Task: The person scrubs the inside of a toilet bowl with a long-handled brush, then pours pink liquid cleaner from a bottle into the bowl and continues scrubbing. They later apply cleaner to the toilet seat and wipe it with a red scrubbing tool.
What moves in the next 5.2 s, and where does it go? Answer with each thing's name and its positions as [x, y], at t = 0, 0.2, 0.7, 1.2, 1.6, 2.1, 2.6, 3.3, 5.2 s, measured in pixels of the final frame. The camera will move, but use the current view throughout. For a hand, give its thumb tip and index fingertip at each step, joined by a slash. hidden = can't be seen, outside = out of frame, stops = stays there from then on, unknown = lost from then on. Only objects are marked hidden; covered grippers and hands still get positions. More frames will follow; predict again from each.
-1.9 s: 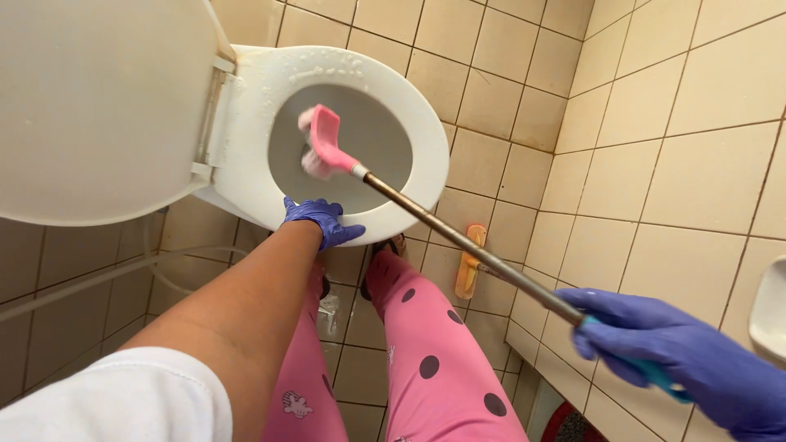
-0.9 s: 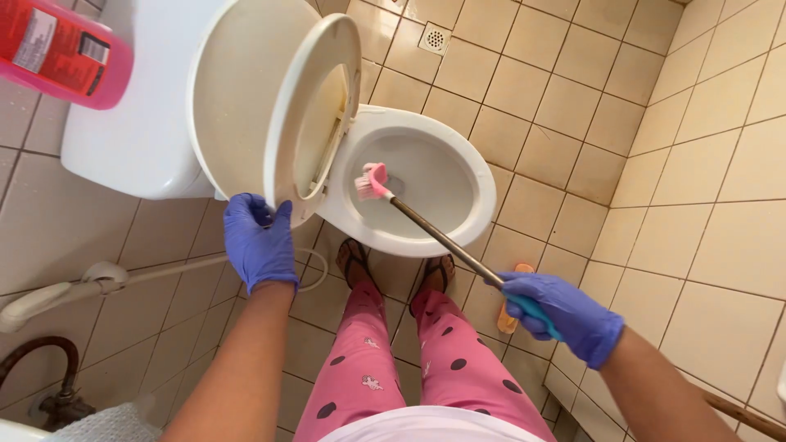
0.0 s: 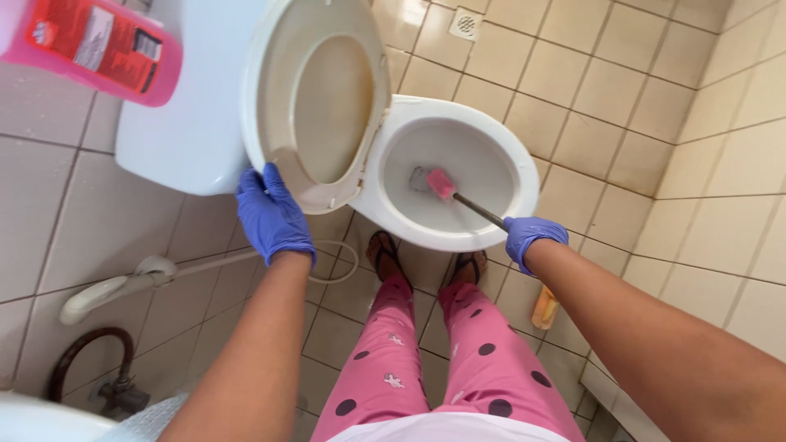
long-handled toilet brush with pink head: [479, 210] [447, 216] [437, 244] [430, 227] [531, 231] [556, 184] [485, 251] [437, 231] [482, 164]
white toilet seat ring: [327, 104] [332, 111] [340, 105] [346, 104] [347, 103] [347, 105] [344, 105] [341, 105] [333, 105]
left hand: [269, 161]/[268, 176] [282, 164]/[270, 168] [293, 169]/[273, 165] [299, 169]/[280, 166] [302, 168]/[280, 165] [304, 168]/[282, 164] [299, 167]/[278, 164] [295, 167]/[277, 166] [284, 98]/[258, 92]
right hand: [510, 244]/[502, 225] [461, 238]/[464, 229] [472, 291]/[463, 287] [447, 253]/[448, 260] [566, 265]/[550, 249] [606, 216]/[601, 211] [518, 265]/[531, 278] [452, 250]/[450, 251] [497, 165]/[507, 173]

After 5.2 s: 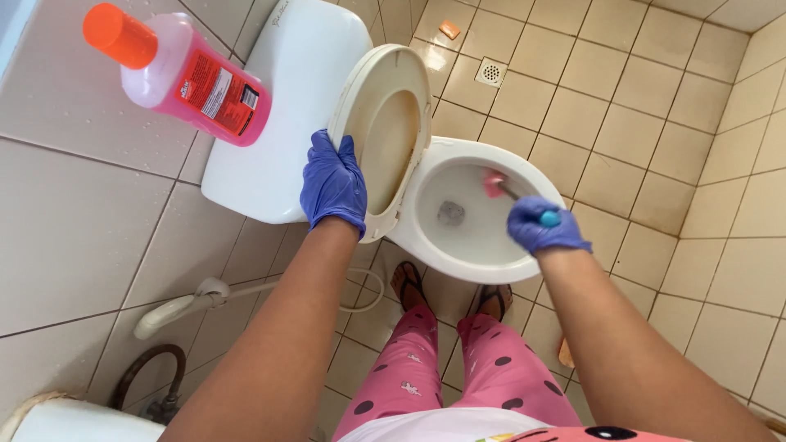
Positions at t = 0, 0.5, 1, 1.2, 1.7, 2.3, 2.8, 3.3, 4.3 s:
long-handled toilet brush with pink head: [515, 196] [456, 238] [470, 257] [533, 229] [527, 243] [490, 241] [472, 252] [474, 251] [587, 250]
right hand: [528, 198]/[539, 204] [485, 266]/[488, 262] [487, 285]/[490, 282] [568, 267]/[559, 257] [563, 273]/[566, 264] [520, 261]/[516, 256] [497, 277]/[493, 279] [492, 271]/[501, 276] [643, 262]/[620, 261]

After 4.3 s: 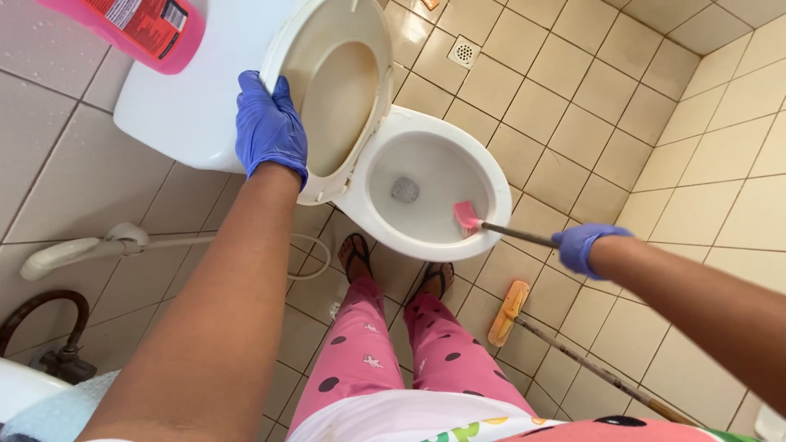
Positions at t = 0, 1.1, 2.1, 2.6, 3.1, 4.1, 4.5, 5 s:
long-handled toilet brush with pink head: [524, 236] [541, 245] [439, 260] [426, 199] [417, 202] [432, 175] [447, 251] [526, 169]
right hand: [571, 251]/[553, 249] [588, 258]/[568, 257] [461, 281]/[471, 294] [437, 220]/[445, 228] [430, 216]/[438, 229] [445, 186]/[446, 200] [481, 276]/[474, 261] [619, 183]/[558, 169]

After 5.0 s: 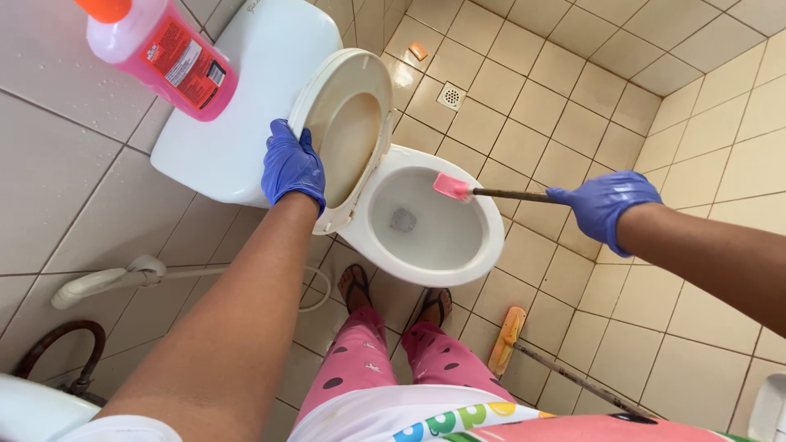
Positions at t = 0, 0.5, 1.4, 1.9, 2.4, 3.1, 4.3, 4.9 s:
long-handled toilet brush with pink head: [522, 195] [495, 271] [421, 239] [460, 207] [421, 255] [410, 258] [438, 199] [429, 263]
right hand: [604, 206]/[550, 194] [543, 289]/[541, 285] [433, 253]/[438, 259] [462, 214]/[476, 218] [430, 269]/[428, 267] [420, 289]/[417, 281] [446, 212]/[462, 217] [440, 296]/[435, 283]

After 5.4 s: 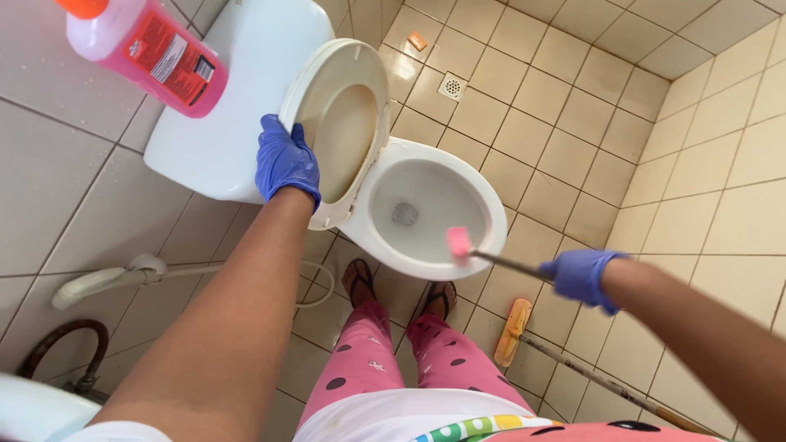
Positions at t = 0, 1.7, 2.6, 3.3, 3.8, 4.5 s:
long-handled toilet brush with pink head: [516, 266] [425, 216] [415, 209] [434, 225] [499, 265] [526, 226]
right hand: [566, 279]/[538, 278] [441, 233]/[450, 238] [427, 224]/[434, 229] [448, 242]/[448, 239] [535, 289]/[513, 273] [571, 259]/[544, 245]

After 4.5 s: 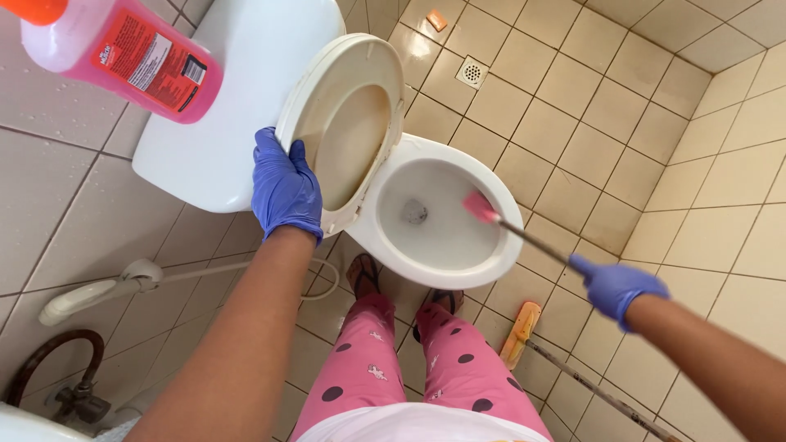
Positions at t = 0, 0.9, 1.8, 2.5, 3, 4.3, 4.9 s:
long-handled toilet brush with pink head: [545, 248] [514, 211] [435, 285] [444, 269] [460, 236] [432, 236] [463, 267]
left hand: [294, 144]/[277, 136] [298, 146]/[273, 131] [300, 145]/[270, 128] [300, 138]/[269, 120] [315, 134]/[291, 116] [305, 137]/[273, 115] [301, 139]/[271, 118]
right hand: [595, 291]/[564, 269] [554, 208]/[561, 214] [454, 314]/[444, 304] [454, 301]/[450, 281] [487, 259]/[478, 241] [443, 252]/[446, 261] [487, 293]/[487, 290]

